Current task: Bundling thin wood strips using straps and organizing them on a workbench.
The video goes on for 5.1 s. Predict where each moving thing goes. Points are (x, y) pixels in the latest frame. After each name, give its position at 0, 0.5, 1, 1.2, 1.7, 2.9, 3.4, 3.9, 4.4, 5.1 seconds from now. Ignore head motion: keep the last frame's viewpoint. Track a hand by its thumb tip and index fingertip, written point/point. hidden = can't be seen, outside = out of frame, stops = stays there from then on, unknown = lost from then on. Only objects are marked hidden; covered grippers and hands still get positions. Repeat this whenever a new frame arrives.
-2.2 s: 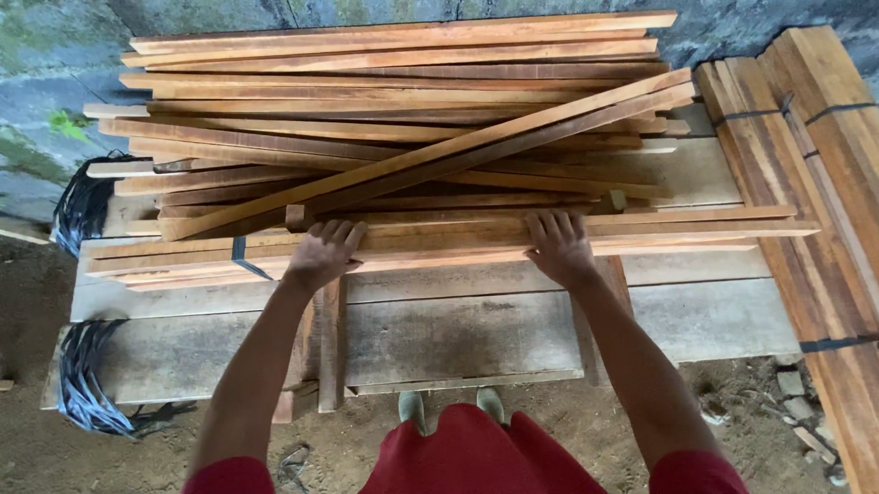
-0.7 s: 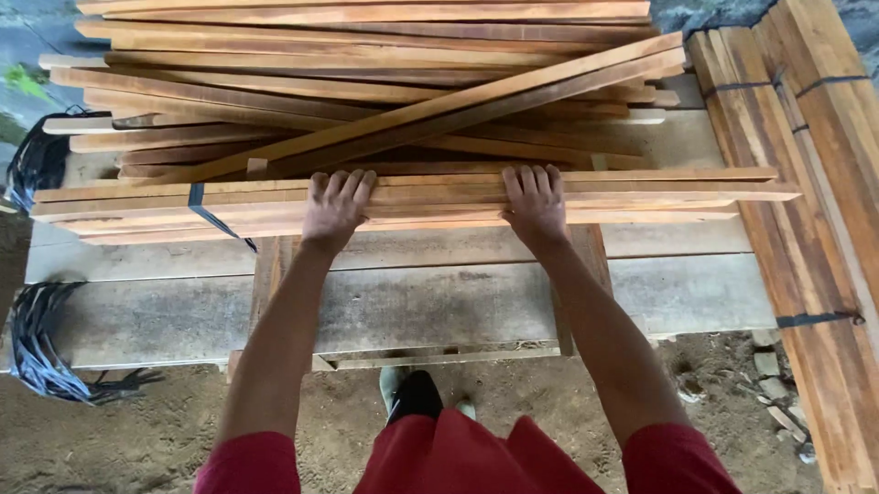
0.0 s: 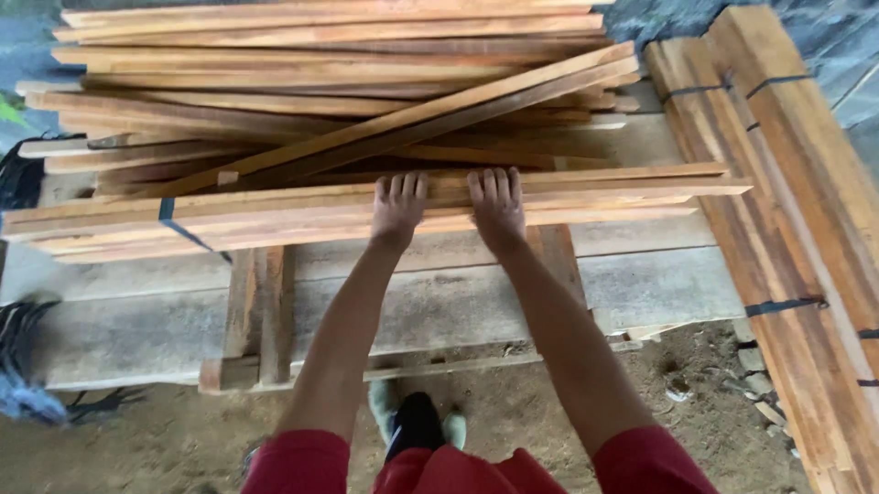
strapped bundle of thin wood strips: (378, 210) (390, 214) (406, 213) (410, 211) (425, 204) (408, 212) stops
left hand: (425, 184)/(420, 180) (413, 221)/(420, 185) (426, 224)/(429, 188) (440, 222)/(430, 184) (527, 215)/(524, 177) (489, 217)/(487, 174) (376, 233)/(369, 190) (372, 231)/(365, 194) (373, 230)/(367, 197) (331, 235)/(343, 188)
right hand: (481, 222)/(474, 176) (483, 223)/(475, 180) (556, 204)/(542, 175) (615, 211)/(609, 171) (624, 202)/(614, 171) (613, 205)/(623, 176) (548, 228)/(558, 166) (469, 221)/(469, 182) (468, 222)/(473, 190) (406, 231)/(417, 192)

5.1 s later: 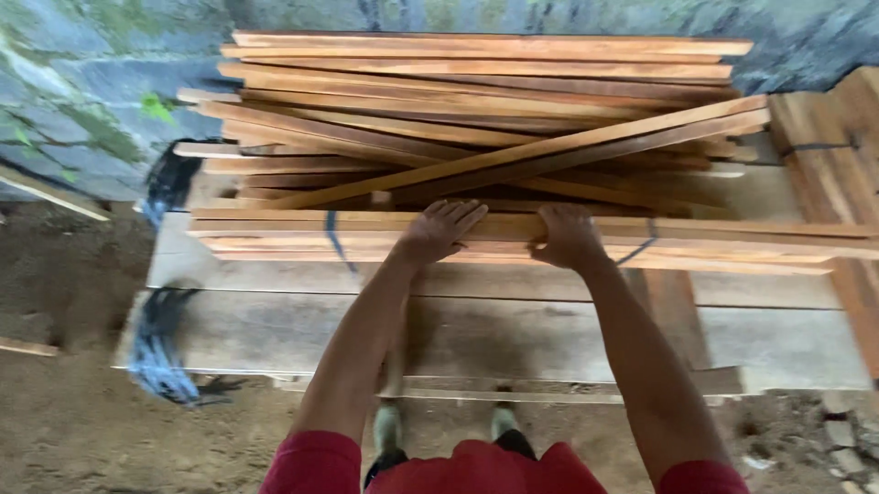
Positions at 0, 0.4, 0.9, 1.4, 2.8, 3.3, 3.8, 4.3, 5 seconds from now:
strapped bundle of thin wood strips: (529, 237) (524, 238) (515, 244) (495, 240) (532, 241) (519, 232) (529, 243) (534, 243) (539, 269)
left hand: (459, 249)/(484, 206) (336, 250)/(340, 200) (330, 242)/(324, 211) (193, 177)/(223, 177) (242, 219)/(250, 218) (220, 195)/(236, 196) (348, 205)/(332, 178) (463, 252)/(464, 205) (454, 278)/(451, 248)
right hand: (525, 254)/(542, 217) (414, 252)/(423, 211) (399, 252)/(413, 216) (334, 262)/(327, 205) (315, 239)/(326, 210) (317, 235)/(319, 205) (416, 239)/(397, 199) (588, 263)/(595, 221) (608, 290)/(609, 263)

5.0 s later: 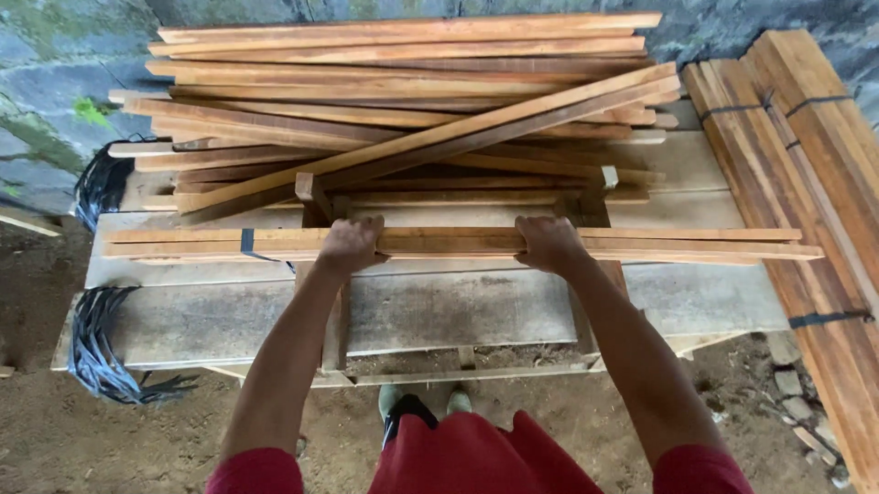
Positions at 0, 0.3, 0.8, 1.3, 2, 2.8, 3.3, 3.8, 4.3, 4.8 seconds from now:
strapped bundle of thin wood strips: (460, 244) (462, 278) (460, 254) (451, 258) (454, 246) (462, 257) (451, 248) (455, 250) (461, 252) (460, 261)
left hand: (381, 261)/(375, 233) (388, 289)/(381, 258) (387, 266)/(384, 225) (389, 266)/(381, 236) (416, 251)/(417, 227) (415, 239)/(413, 232) (425, 216)/(412, 222) (424, 211)/(416, 227) (407, 247)/(398, 218) (377, 301)/(388, 257)
right hand: (524, 258)/(524, 232) (529, 282)/(525, 251) (520, 259)/(526, 217) (503, 258)/(516, 224) (506, 247)/(520, 212) (500, 230)/(521, 214) (473, 213)/(487, 227) (470, 213)/(488, 224) (503, 239)/(512, 213) (542, 288)/(532, 245)

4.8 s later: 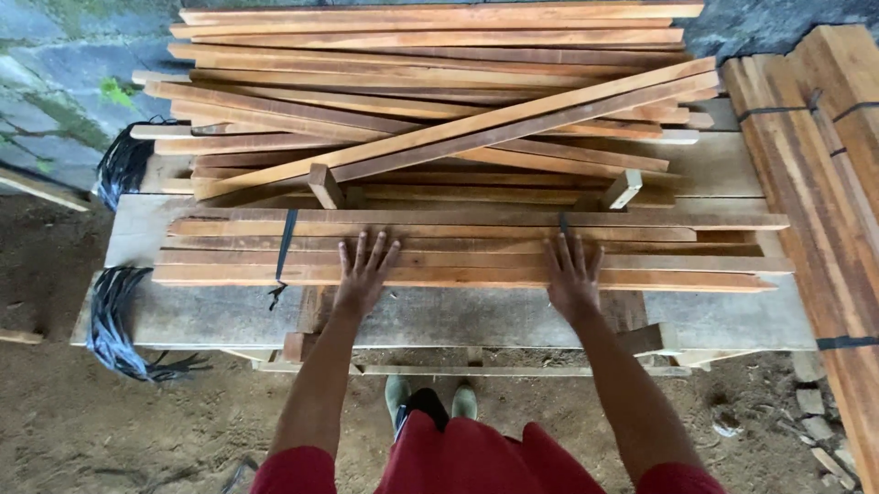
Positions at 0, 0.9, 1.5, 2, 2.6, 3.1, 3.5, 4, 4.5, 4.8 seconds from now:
strapped bundle of thin wood strips: (470, 251) (468, 248) (449, 204) (453, 207) (461, 208) (457, 209) (465, 206) stops
left hand: (385, 286)/(397, 243) (366, 276)/(399, 237) (372, 227)/(389, 172) (380, 229)/(384, 185) (460, 225)/(469, 188) (449, 225)/(447, 189) (452, 221)/(448, 190) (380, 226)/(363, 194) (411, 224)/(405, 187) (493, 228)/(498, 188)
right hand: (551, 283)/(543, 239) (570, 265)/(548, 232) (561, 224)/(557, 175) (555, 221)/(560, 181) (493, 219)/(495, 184) (485, 221)/(490, 181) (487, 222)/(494, 186) (490, 220)/(505, 192) (489, 221)/(505, 186) (526, 230)/(519, 189)

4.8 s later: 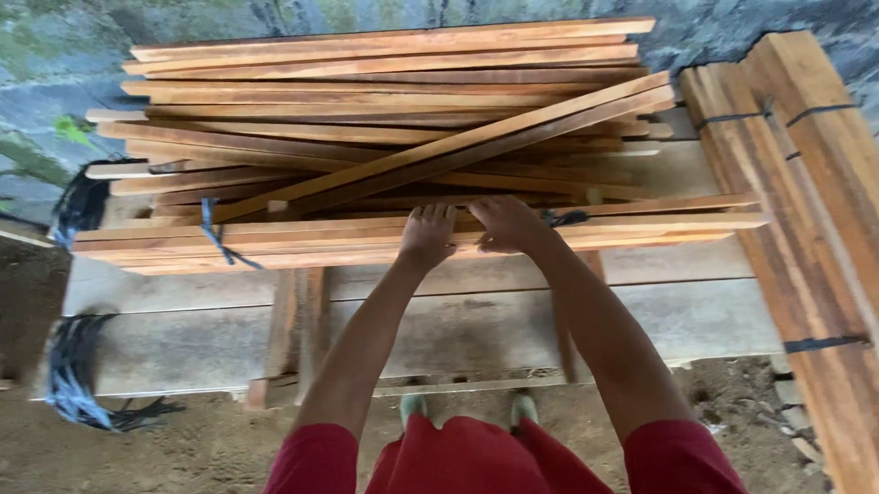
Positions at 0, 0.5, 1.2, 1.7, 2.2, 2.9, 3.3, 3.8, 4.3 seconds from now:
strapped bundle of thin wood strips: (420, 236) (411, 233) (420, 232) (396, 231) (419, 237) (400, 235) (407, 238) (412, 259) (413, 303)
left hand: (448, 250)/(449, 211) (503, 242)/(502, 200) (509, 244)/(502, 206) (500, 241)/(495, 201) (402, 252)/(401, 216) (354, 253)/(354, 218) (355, 257)/(354, 223) (353, 278)/(351, 252) (355, 322)/(352, 285)
right hand: (482, 251)/(472, 210) (594, 238)/(591, 189) (612, 231)/(629, 205) (607, 181)/(605, 179) (465, 251)/(469, 206) (444, 252)/(463, 220) (446, 255)/(465, 225) (456, 276)/(473, 253) (460, 319)/(475, 287)

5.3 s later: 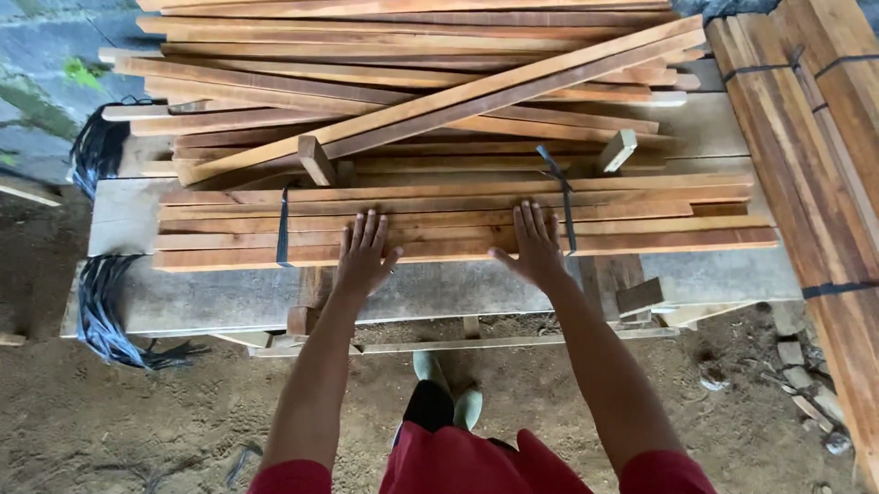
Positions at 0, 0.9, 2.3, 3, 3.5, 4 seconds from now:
left hand: (400, 251)/(384, 215) (392, 230)/(383, 213) (442, 222)/(450, 191) (392, 229)/(392, 200) (405, 231)/(400, 227) (417, 257)/(417, 270)
right hand: (493, 253)/(516, 206) (505, 231)/(520, 211) (474, 217)/(475, 185) (532, 220)/(531, 194) (528, 227)/(534, 195) (485, 172)/(491, 173)

